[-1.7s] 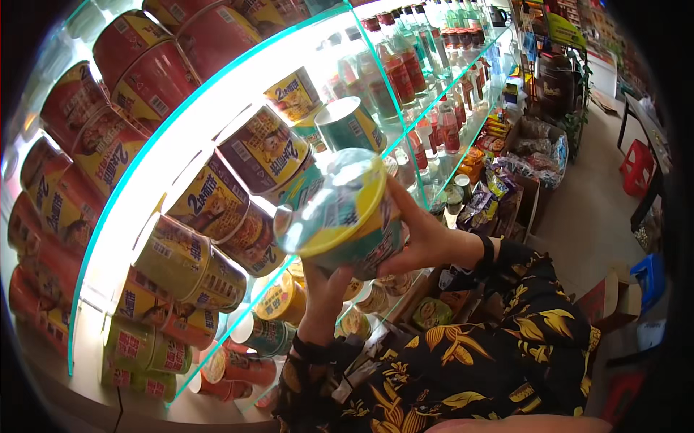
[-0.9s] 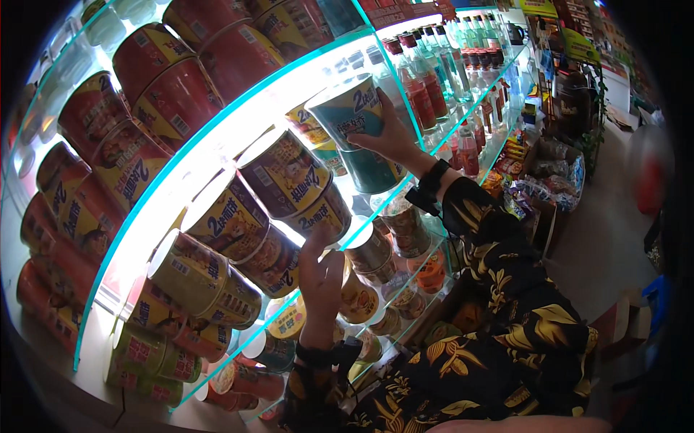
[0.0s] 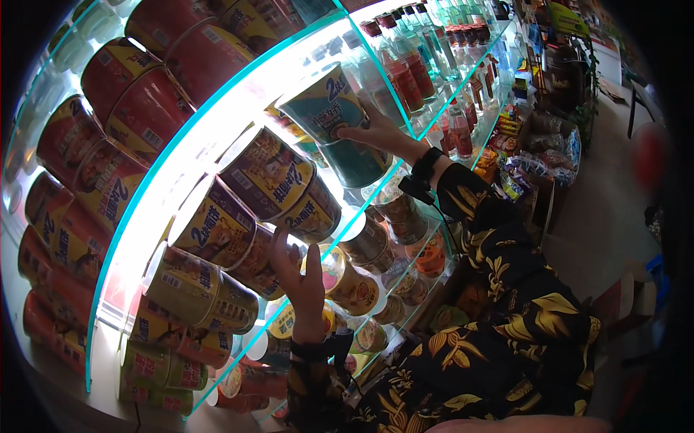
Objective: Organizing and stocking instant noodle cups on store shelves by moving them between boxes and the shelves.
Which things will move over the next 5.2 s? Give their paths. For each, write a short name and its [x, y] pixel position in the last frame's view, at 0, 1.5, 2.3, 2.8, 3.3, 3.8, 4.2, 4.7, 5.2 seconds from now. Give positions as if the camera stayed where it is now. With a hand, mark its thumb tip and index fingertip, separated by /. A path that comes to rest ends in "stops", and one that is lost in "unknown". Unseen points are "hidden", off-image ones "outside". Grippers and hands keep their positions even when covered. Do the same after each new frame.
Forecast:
left hand: [313, 249]/[286, 229] [331, 235]/[299, 217] [299, 280]/[254, 275] [305, 284]/[263, 274] [256, 316]/[218, 319] [255, 339]/[224, 335] [402, 428]/[382, 380] [473, 388]/[475, 355] [450, 348]/[454, 314]
right hand: [340, 135]/[351, 105] [361, 141]/[361, 116] [372, 138]/[372, 112] [373, 133]/[374, 110] [395, 129]/[386, 120] [403, 222]/[396, 212] [400, 258]/[401, 241] [375, 271]/[388, 229] [374, 263]/[379, 228]

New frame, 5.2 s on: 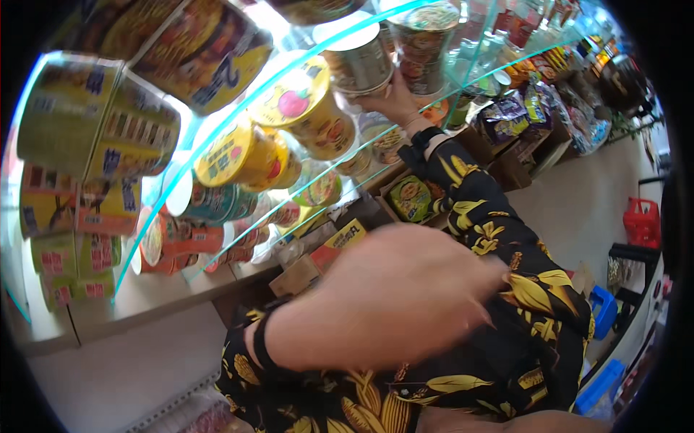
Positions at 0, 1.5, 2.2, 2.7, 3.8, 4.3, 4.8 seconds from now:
stack of brown noodle cups with white base up: [357, 58] [374, 74] [385, 67] [392, 69] stops
left hand: [464, 314]/[496, 271] [369, 135]/[341, 111] [388, 129]/[354, 106] [399, 132]/[365, 109] [340, 148]/[298, 137] [337, 149]/[297, 136] [336, 155]/[296, 146]
right hand: [358, 100]/[378, 61] [411, 80]/[419, 73] [434, 82]/[428, 75] [444, 91]/[436, 84] [426, 108]/[428, 94] [428, 118]/[432, 101] [425, 124]/[429, 110]

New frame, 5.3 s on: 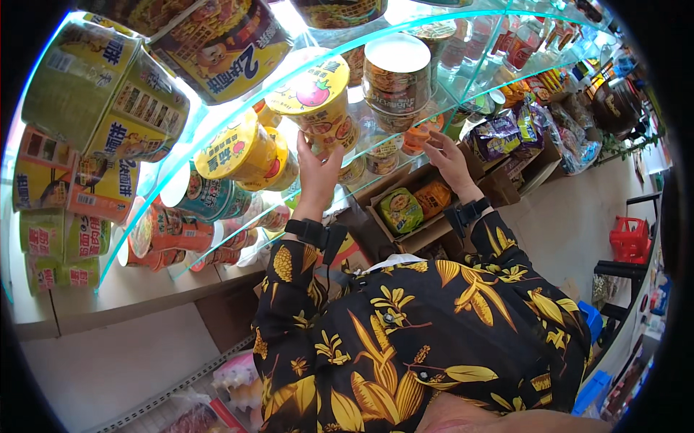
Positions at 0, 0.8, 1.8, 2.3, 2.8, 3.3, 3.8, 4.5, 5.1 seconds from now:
stack of yellow tomato noodle cups: [317, 100] [337, 86] [333, 73] stops
stack of yellow tomato noodle bowls: [246, 153] [246, 153] [258, 147] [296, 131] [309, 121] [297, 128] [296, 124] [303, 118] [304, 131]
left hand: [340, 148]/[302, 130] [367, 127]/[328, 106] [264, 177]/[243, 169] [322, 176]/[282, 162] [342, 164]/[287, 150] [333, 163]/[287, 146] [333, 164]/[276, 150] [340, 157]/[286, 139] [271, 204]/[243, 201]
right hand: [427, 147]/[430, 134] [439, 163]/[442, 151] [299, 150]/[295, 128] [338, 145]/[333, 124] [354, 135]/[355, 114] [337, 158]/[340, 121] [334, 147]/[333, 115] [398, 130]/[397, 123] [361, 199]/[357, 191]

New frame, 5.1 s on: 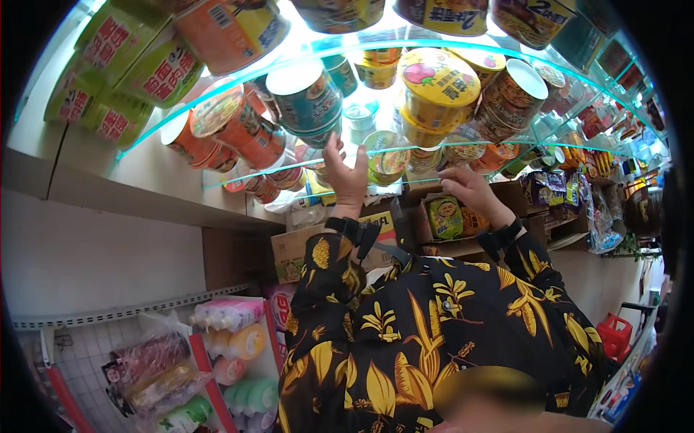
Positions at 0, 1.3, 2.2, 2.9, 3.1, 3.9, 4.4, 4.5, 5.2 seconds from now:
stack of orange noodle cups with printed lid up: [239, 127] [239, 127] [240, 117] [207, 163] [204, 188] [199, 226] [200, 236] stops
left hand: [364, 149]/[335, 134] [251, 163]/[241, 156] [280, 145]/[239, 138] [258, 188]/[236, 175] [254, 208]/[236, 198] [253, 243]/[240, 231] [254, 251]/[241, 239] [254, 250]/[243, 238] [250, 256]/[238, 246]
right hand: [446, 181]/[441, 174] [381, 182]/[378, 177] [276, 124]/[288, 117] [258, 121]/[266, 108] [246, 116]/[257, 99] [236, 127]/[237, 129] [227, 143]/[230, 147] [225, 145]/[228, 147] [215, 169]/[233, 153]

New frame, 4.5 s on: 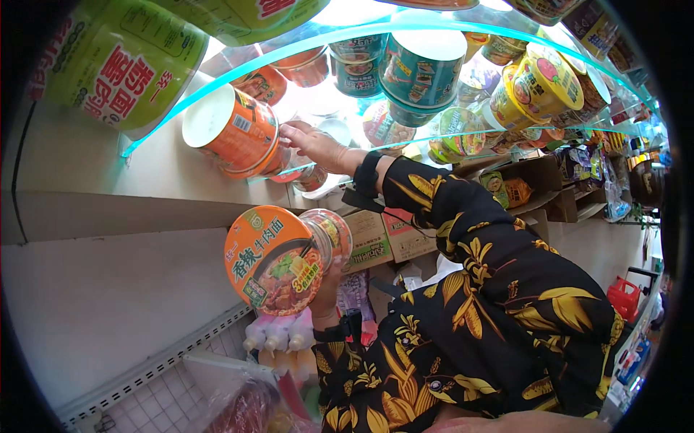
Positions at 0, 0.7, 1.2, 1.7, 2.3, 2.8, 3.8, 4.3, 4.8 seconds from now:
stack of orange noodle cups with printed lid up: [285, 258] [282, 264] [275, 266] [274, 210] [310, 120] [297, 122] [289, 113] stops
stack of orange noodle cups with white base up: [235, 132] [238, 126] [228, 109] [221, 82] stops
stack of teal noodle cups with white base up: [423, 69] [423, 69] [423, 69] [423, 69] [423, 69] [423, 69] [421, 69] [401, 96] [378, 120]
stack of teal noodle cups with teal lid up: [359, 58] [359, 58] [359, 58] [359, 58] [359, 58] [359, 58] [359, 58] [369, 59] [379, 60]
left hand: [340, 259]/[321, 247] [332, 267]/[313, 256] [328, 266]/[315, 257] [325, 225]/[297, 208] [326, 156]/[281, 140] [315, 156]/[270, 141] [397, 171]/[360, 142] [424, 150]/[354, 116] [415, 171]/[373, 138]
right hand: [284, 127]/[277, 130] [269, 161]/[280, 137] [256, 145]/[267, 125] [330, 157]/[321, 152] [357, 169]/[353, 146] [344, 130]/[357, 103] [452, 70]/[428, 70] [423, 83]/[405, 88] [374, 79]/[375, 59]

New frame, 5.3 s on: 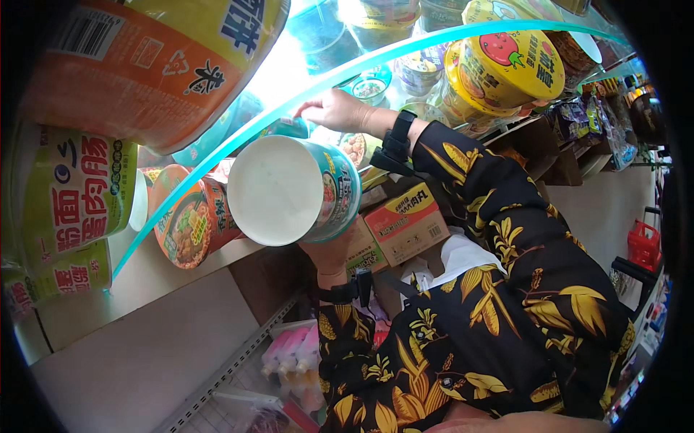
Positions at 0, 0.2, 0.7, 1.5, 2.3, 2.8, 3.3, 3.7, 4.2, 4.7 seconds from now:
stack of teal noodle cups with white base up: [293, 191] [300, 186] [310, 184] [317, 178] [304, 177] [316, 155] [335, 119] [328, 121] stops
left hand: [363, 211]/[322, 190] [362, 208]/[320, 189] [368, 210]/[346, 191] [370, 207]/[344, 187] [365, 208]/[304, 191] [367, 196]/[294, 171] [376, 180]/[308, 159] [281, 227]/[238, 238] [285, 209]/[239, 214] [276, 200]/[222, 208]
right hand: [309, 116]/[301, 110] [291, 83]/[288, 78] [283, 88]/[283, 86] [289, 89]/[289, 90] [298, 109]/[292, 103] [367, 104]/[350, 101] [373, 157]/[379, 85] [403, 149]/[411, 97] [317, 220]/[299, 195] [322, 212]/[310, 189]

